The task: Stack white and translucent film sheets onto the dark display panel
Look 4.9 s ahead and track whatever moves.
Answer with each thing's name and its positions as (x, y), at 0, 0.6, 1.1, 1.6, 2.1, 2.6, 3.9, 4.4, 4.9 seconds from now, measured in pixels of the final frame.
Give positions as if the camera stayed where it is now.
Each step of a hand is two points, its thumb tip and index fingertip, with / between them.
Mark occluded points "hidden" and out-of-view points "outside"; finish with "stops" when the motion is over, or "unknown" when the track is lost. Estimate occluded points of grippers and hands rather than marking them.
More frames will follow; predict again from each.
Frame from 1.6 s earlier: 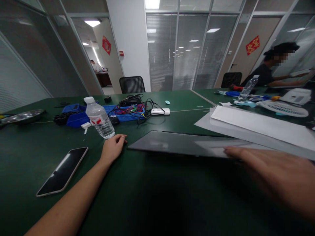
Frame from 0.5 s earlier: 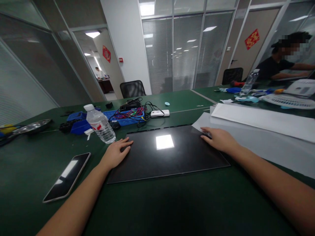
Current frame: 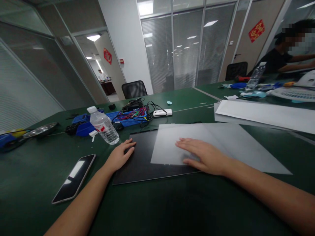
translucent film sheet: (213, 144) (174, 149) (176, 151) (176, 151) (176, 151) (176, 151) (176, 151) hidden hidden
translucent film sheet: (263, 125) (263, 125) (263, 125) (266, 127) (265, 128) (266, 127) (187, 146) (177, 148) (175, 152)
right hand: (186, 162)/(177, 146) (188, 160)/(180, 154) (220, 124)/(223, 121) (224, 123)/(224, 121) (219, 125)/(223, 123) (231, 119)/(231, 115) (194, 154)/(186, 144) (200, 150)/(196, 149) (204, 139)/(200, 137)

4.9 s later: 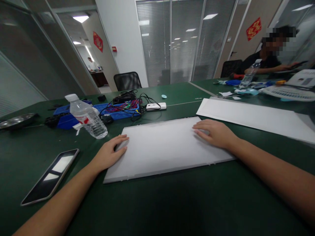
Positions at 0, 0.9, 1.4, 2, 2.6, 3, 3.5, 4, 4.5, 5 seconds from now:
translucent film sheet: hidden (261, 121) (258, 119) (205, 131) (187, 133) (173, 138) (167, 145) stops
left hand: (127, 147)/(129, 139) (127, 145)/(128, 141) (127, 146)/(129, 142) (127, 146)/(129, 142) (127, 146)/(129, 143) (126, 146)/(129, 139) (127, 144)/(129, 140) (123, 145)/(129, 141) (121, 145)/(129, 141) (124, 145)/(128, 141)
right hand: (198, 133)/(194, 131) (228, 120)/(227, 118) (229, 117)/(229, 118) (193, 147)/(189, 145) (208, 125)/(207, 125) (199, 134)/(196, 133) (196, 141)/(189, 138) (195, 145)/(186, 139) (214, 121)/(211, 119) (226, 119)/(228, 119)

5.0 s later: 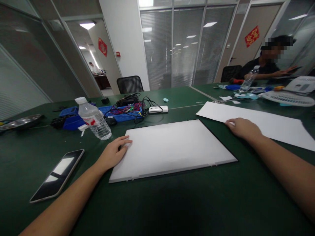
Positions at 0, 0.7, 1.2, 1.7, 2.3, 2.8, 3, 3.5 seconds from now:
opaque white sheet: (251, 121) (193, 133) (177, 144) (169, 143) (169, 146) (168, 144) (168, 141) (170, 140)
left hand: (128, 146)/(132, 142) (129, 146)/(132, 142) (129, 146)/(132, 142) (130, 145)/(131, 141) (130, 144)/(132, 141) (129, 144)/(132, 142) (129, 145)/(130, 140) (127, 146)/(127, 138)
right hand: (226, 122)/(228, 123) (199, 147)/(193, 144) (208, 130)/(206, 126) (199, 135)/(201, 134) (194, 140)/(194, 133) (196, 132)/(193, 128) (205, 123)/(202, 124) (206, 122)/(205, 121)

